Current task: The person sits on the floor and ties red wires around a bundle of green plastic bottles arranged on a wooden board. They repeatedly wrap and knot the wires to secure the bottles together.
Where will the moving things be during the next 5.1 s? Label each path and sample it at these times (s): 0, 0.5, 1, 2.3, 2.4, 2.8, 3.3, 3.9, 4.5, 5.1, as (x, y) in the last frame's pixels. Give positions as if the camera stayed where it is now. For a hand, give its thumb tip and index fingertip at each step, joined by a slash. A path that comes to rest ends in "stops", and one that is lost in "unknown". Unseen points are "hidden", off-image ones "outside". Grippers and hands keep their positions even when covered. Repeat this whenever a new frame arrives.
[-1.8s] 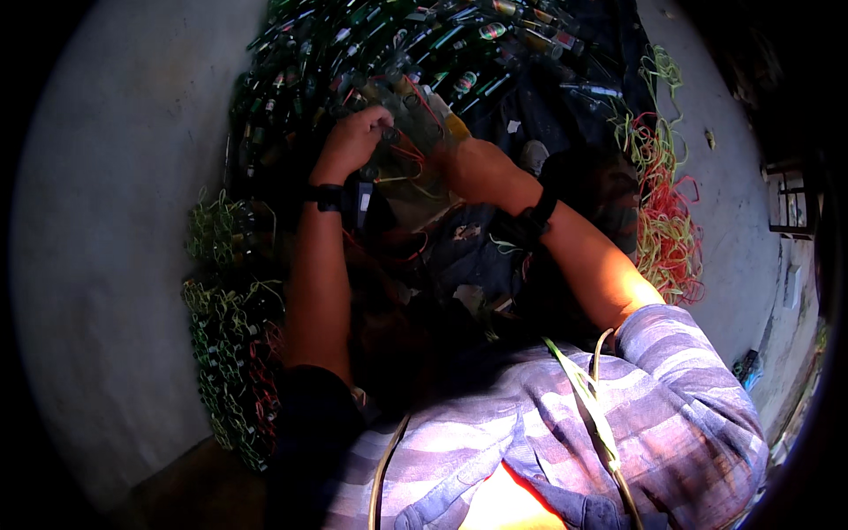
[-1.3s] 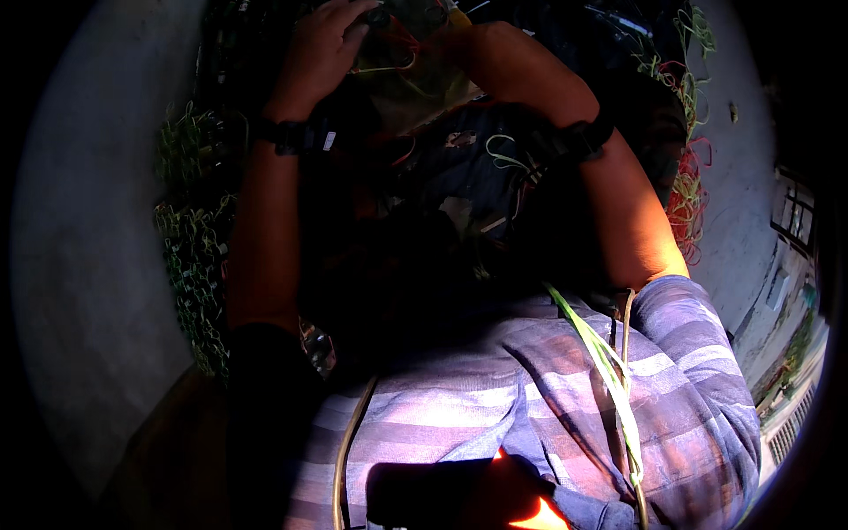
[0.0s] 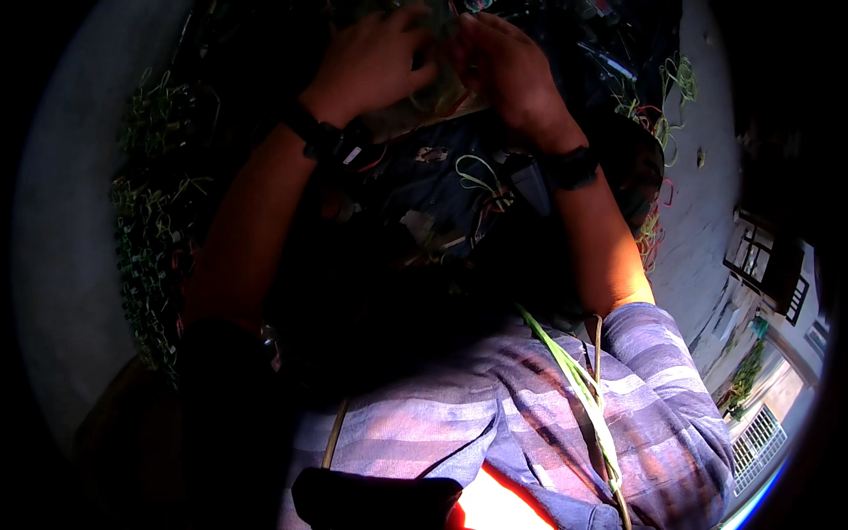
bundle of clear glass bottles: (417, 33) (406, 13) (385, 9) outside outside outside outside outside (381, 13) (393, 20)
red cord: (450, 40) (456, 31) (458, 28) (444, 30) (443, 29) (445, 29) (452, 15) (447, 22) (426, 49) (430, 47)
left hand: (426, 66)/(427, 43) (422, 63)/(419, 42) (422, 61)/(418, 44) (437, 43)/(427, 45) (437, 42)/(427, 45) (437, 44)/(427, 46) (436, 43)/(426, 47) (438, 43)/(429, 37) (357, 83)/(337, 34) (389, 67)/(349, 21)
right hand: (467, 26)/(454, 35) (473, 29)/(472, 53) (478, 19)/(476, 45) (469, 17)/(469, 18) (467, 17)/(468, 20) (464, 15)/(463, 17) (461, 15)/(466, 15) (456, 23)/(451, 21) (453, 22)/outside (455, 25)/outside

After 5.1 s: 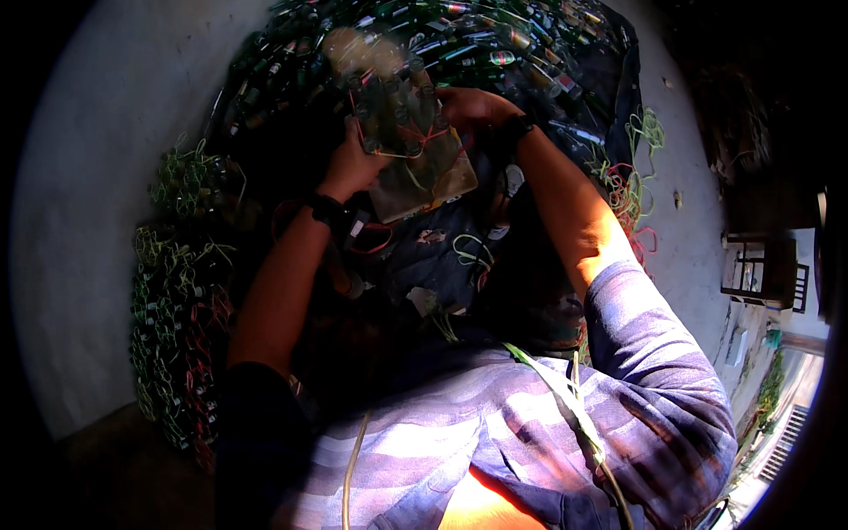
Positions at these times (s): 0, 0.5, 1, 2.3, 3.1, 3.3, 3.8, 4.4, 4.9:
bundle of clear glass bottles: (398, 119) (384, 123) (396, 126) (444, 108) stops
red cord: (424, 140) (394, 149) (393, 153) (442, 141) (448, 135) (446, 135) (421, 153) (425, 151) (448, 132)
left hand: (395, 157)/(363, 119) (369, 142)/(349, 112) (353, 115)/(350, 101) (404, 163)/(411, 152) stops
right hand: (441, 121)/(419, 99) (439, 142)/(426, 113) (422, 163)/(431, 130) (427, 163)/(422, 159) (427, 168)/(429, 165) (422, 168)/(427, 166) (423, 166)/(428, 169) (423, 160)/(428, 163) (426, 161)/(425, 157)

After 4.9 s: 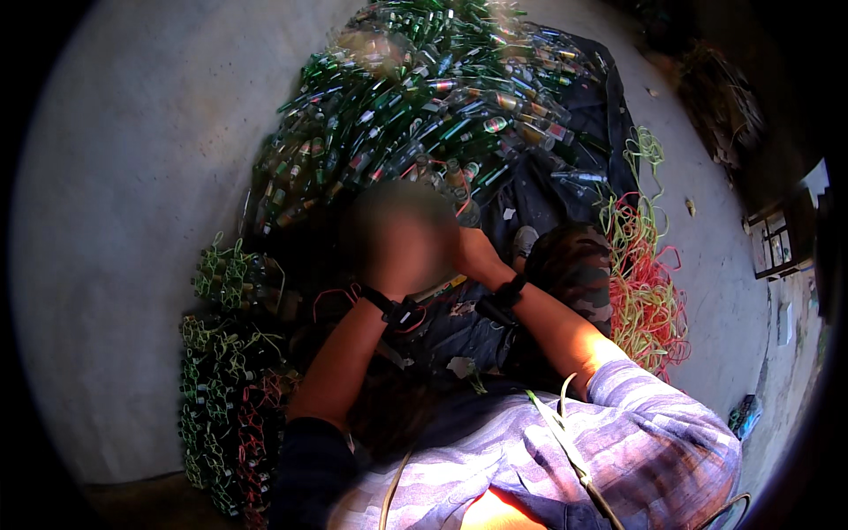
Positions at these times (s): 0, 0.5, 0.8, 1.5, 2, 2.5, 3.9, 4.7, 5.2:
red cord: (457, 212) (459, 212) (456, 215) (442, 226) (424, 235) stops
left hand: (429, 246)/(428, 241) (426, 234)/(420, 235) (422, 231)/(413, 231) (405, 227)/(401, 224) (395, 212)/(392, 210) (398, 200)/(398, 198) (401, 202)/(404, 198) stops

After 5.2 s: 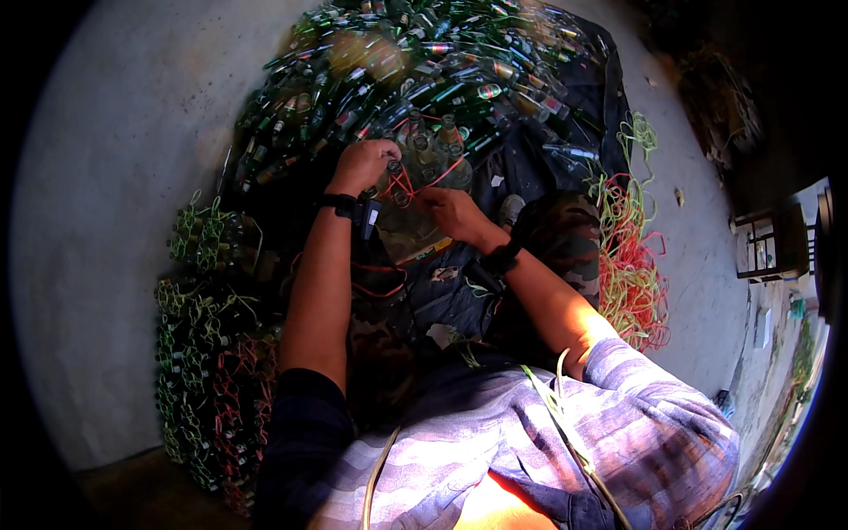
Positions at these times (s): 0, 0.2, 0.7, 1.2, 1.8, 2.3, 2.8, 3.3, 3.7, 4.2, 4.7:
bundle of clear glass bottles: (419, 159) (419, 159) (419, 159) (422, 156) (421, 168) (420, 186) (416, 184) (411, 184) (413, 181) (414, 175) (404, 170)
red cord: (412, 195) (411, 196) (412, 196) (411, 197) (414, 193) (427, 186) (428, 187) (429, 189) (427, 190) (427, 188) (433, 182)
left hand: (390, 157)/(396, 154) (393, 158)/(397, 156) (393, 159)/(399, 156) (389, 164)/(396, 163) (388, 160)/(387, 148) (417, 202)/(422, 186) (421, 198)/(421, 186) (419, 204)/(421, 189) (423, 201)/(424, 184) (418, 198)/(419, 186) (422, 187)/(417, 188)
right hand: (433, 210)/(422, 206) (431, 210)/(420, 206) (425, 214)/(414, 207) (428, 212)/(420, 207) (445, 208)/(438, 204) (451, 214)/(436, 203) (462, 179)/(449, 182) (463, 163)/(467, 180) (460, 174)/(464, 190) (461, 175)/(465, 190) (476, 149)/(477, 164)

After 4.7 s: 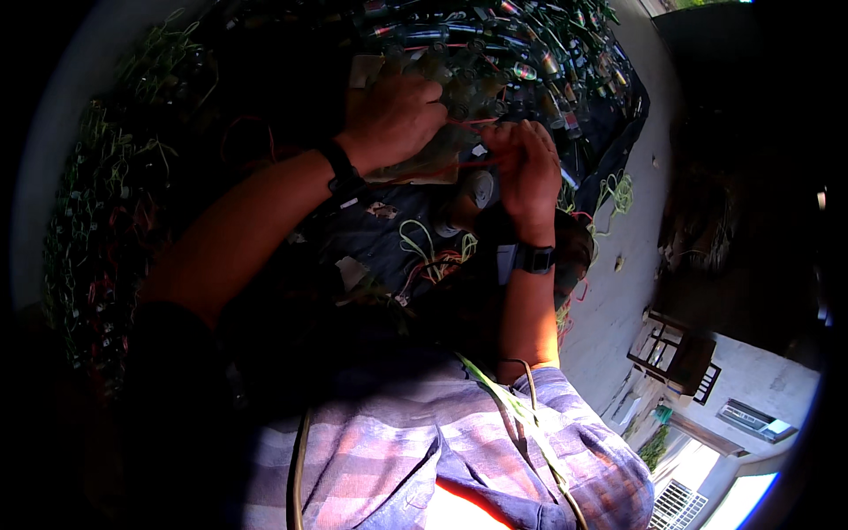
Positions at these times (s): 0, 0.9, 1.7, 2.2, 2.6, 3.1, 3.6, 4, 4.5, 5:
bundle of clear glass bottles: (440, 93) (436, 87) (439, 87) (439, 87) (437, 89) (439, 87) (437, 90) (438, 90) (423, 86) (426, 91)
red cord: (458, 123) (453, 110) (454, 120) (454, 123) (451, 123) (448, 122) (438, 118) (433, 115) (411, 102) (414, 103)
left hand: (440, 120)/(434, 118) (442, 118)/(435, 115) (441, 117)/(439, 111) (442, 119)/(439, 112) (441, 121)/(436, 112) (439, 123)/(437, 112) (420, 133)/(435, 115) (415, 130)/(435, 103) (371, 129)/(345, 88) (407, 135)/(372, 93)
right hand: (527, 123)/(519, 138) (484, 116)/(481, 108) (476, 123)/(473, 111) (475, 139)/(474, 135) (466, 137)/(466, 138) (468, 138)/(465, 137) (469, 128)/(477, 113) (460, 114)/(472, 101) (451, 110)/(459, 97) (460, 112)/(463, 100)

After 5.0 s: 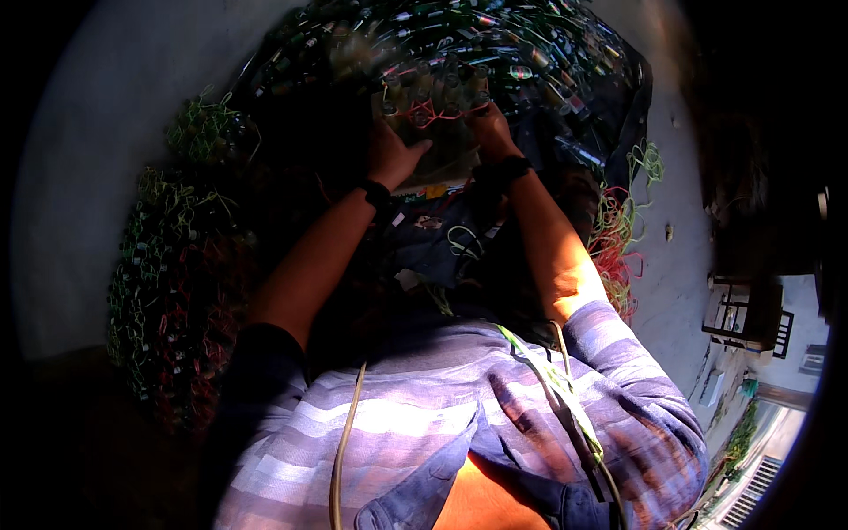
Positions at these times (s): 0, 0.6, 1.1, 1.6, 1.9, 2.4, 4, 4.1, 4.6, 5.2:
bundle of clear glass bottles: (432, 103) (434, 100) (443, 102) (440, 102) (442, 102) (445, 102) (458, 98) (456, 98) stops
red cord: (425, 115) (417, 111) (426, 118) (446, 124) (447, 128) (455, 127) (449, 115) stops
left hand: (427, 141)/(390, 115) (405, 132)/(386, 100) (413, 120)/(422, 86) (440, 122)/(443, 119) (440, 124)/(445, 121) (440, 124)/(442, 125) (437, 98)/(433, 92) (435, 96)/(432, 91) (439, 86)/(440, 81) (443, 79)/(447, 74)
right hand: (464, 113)/(465, 104) (457, 129)/(467, 117) (454, 132)/(466, 119) (450, 133)/(464, 118) (450, 129)/(461, 125) (452, 129)/(464, 124) (477, 148)/(470, 140) (476, 151)/(471, 147) (473, 145)/(464, 130) (470, 145)/(463, 125)

